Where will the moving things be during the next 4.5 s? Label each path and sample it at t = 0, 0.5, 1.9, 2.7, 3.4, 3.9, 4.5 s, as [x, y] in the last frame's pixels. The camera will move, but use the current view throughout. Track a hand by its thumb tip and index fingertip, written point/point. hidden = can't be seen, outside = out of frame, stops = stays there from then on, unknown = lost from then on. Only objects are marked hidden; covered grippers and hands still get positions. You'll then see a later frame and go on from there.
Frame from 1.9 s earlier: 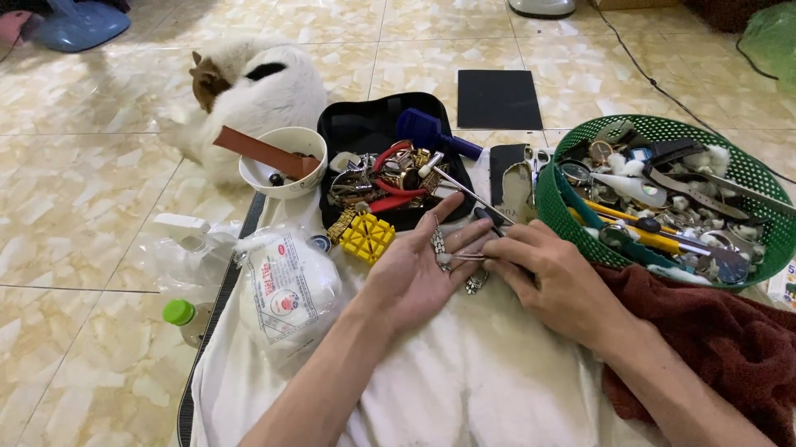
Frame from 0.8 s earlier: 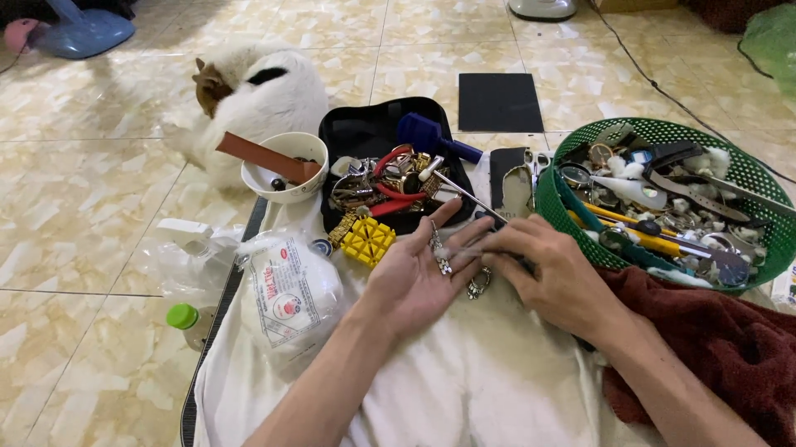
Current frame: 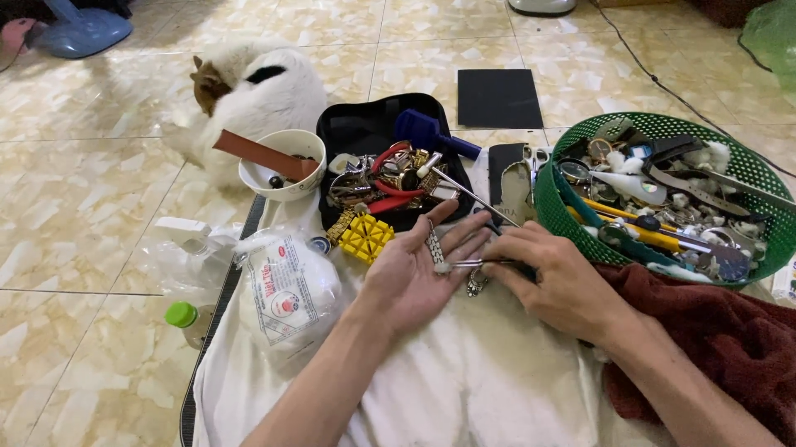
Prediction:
metal tweezers with cotton tip: [480, 262] [480, 255] [477, 258] [475, 256] [478, 272] [477, 270] [477, 246]
left hand: [418, 219]/[451, 206] [416, 220]/[448, 208] [415, 221]/[446, 214] [419, 218]/[451, 206] [417, 219]/[447, 210] [416, 218]/[452, 203] [429, 225]/[472, 211]
right hand: [489, 274]/[487, 258] [493, 267]/[490, 256] [486, 273]/[480, 261] [483, 269]/[478, 253] [487, 283]/[479, 268] [486, 279]/[480, 263] [483, 257]/[479, 241]

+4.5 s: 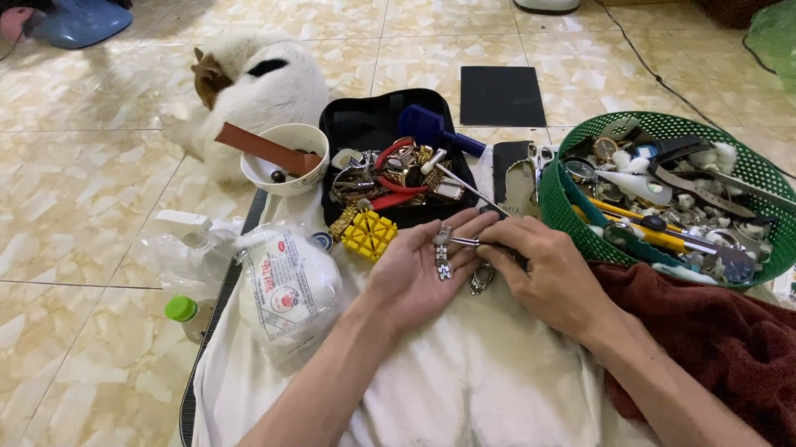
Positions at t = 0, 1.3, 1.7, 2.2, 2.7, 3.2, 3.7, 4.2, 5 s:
metal tweezers with cotton tip: [480, 243] [477, 261] [477, 261] [477, 262] [476, 264] [479, 251] [478, 260] [479, 260] [485, 242]
left hand: [432, 222]/[475, 208] [429, 218]/[455, 193] [426, 217]/[456, 193] [423, 217]/[454, 195] [422, 218]/[451, 197] [426, 213]/[457, 194] [424, 214]/[453, 193] [424, 213]/[455, 191] [451, 262]/[474, 205]
right hand: [486, 254]/[482, 238] [484, 275]/[478, 262] [483, 273]/[480, 258] [486, 274]/[481, 257] [485, 276]/[480, 262] [486, 264]/[485, 251] [484, 273]/[481, 260] [485, 272]/[480, 258] [496, 254]/[493, 237]

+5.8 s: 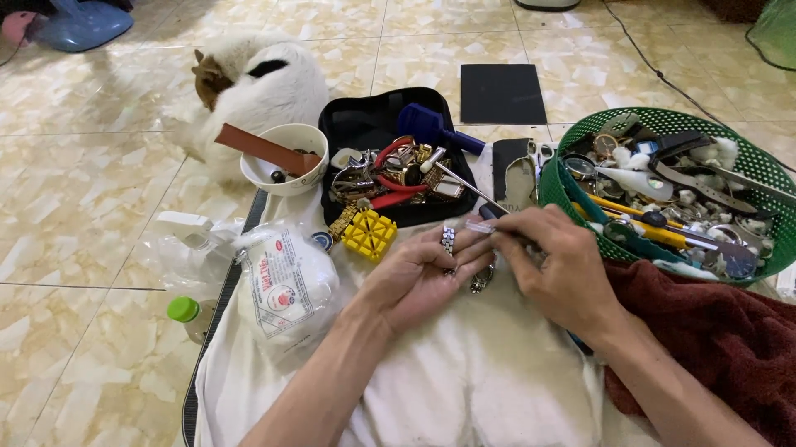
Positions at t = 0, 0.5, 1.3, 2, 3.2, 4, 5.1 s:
silver metal watch band piece: [448, 243] [447, 244] [445, 244] [445, 244] [441, 247] [428, 241] [445, 247]
metal tweezers with cotton tip: [493, 231] [492, 228] [489, 230] [484, 249] [481, 240] [481, 248] [484, 237]
left hand: [455, 258]/[482, 216] [448, 263]/[477, 225] [446, 257]/[478, 220] [441, 263]/[478, 215] [414, 206]/[475, 212] [413, 215]/[455, 195] [403, 207]/[465, 205]
right hand: [499, 240]/[497, 223] [496, 233]/[497, 220] [494, 240]/[490, 225] [489, 258]/[488, 242] [491, 250]/[487, 233] [491, 260]/[487, 245] [487, 246]/[487, 231]

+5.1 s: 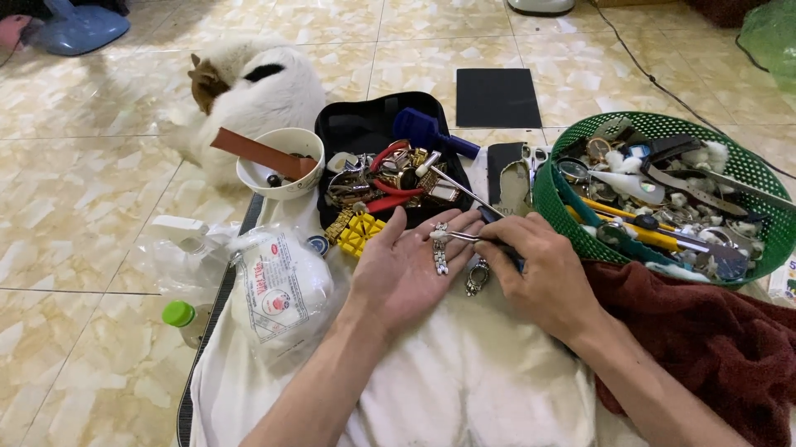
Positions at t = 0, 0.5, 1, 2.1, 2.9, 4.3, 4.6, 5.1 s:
silver metal watch band piece: [440, 250] [439, 249] [444, 252] hidden [448, 223] stops
metal tweezers with cotton tip: [479, 240] [478, 238] [482, 233] [493, 219] [481, 233] [483, 237] stops
left hand: [398, 210]/[460, 208] [393, 209]/[458, 208] [399, 206]/[463, 210] [446, 226]/[455, 223] [447, 222]/[451, 220] [450, 223]/[453, 226] [451, 228]/[453, 230] [445, 220]/[454, 221]
right hand: [482, 249]/[482, 234] [483, 248]/[483, 232] [486, 243]/[488, 228] [500, 229]/[505, 218] [484, 244]/[489, 237] [487, 249]/[493, 246] [488, 249]/[493, 250] [487, 249]/[495, 243]

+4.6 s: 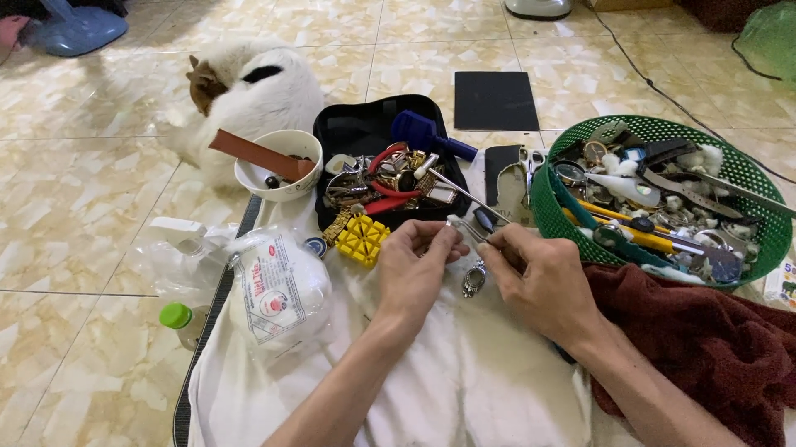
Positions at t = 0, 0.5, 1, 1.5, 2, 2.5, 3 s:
metal tweezers with cotton tip: [481, 240] [482, 241] [491, 230] [492, 228] [482, 239] [490, 236] [488, 233]
left hand: [449, 230]/[451, 232] [442, 221]/[451, 223] [444, 225]/[453, 227] [441, 223]/[451, 223] [435, 227]/[450, 207] stops
right hand: [485, 250]/[490, 251] [484, 251]/[492, 244] [491, 244]/[498, 240] [495, 241]/[503, 240] [482, 249]/[489, 242] stops

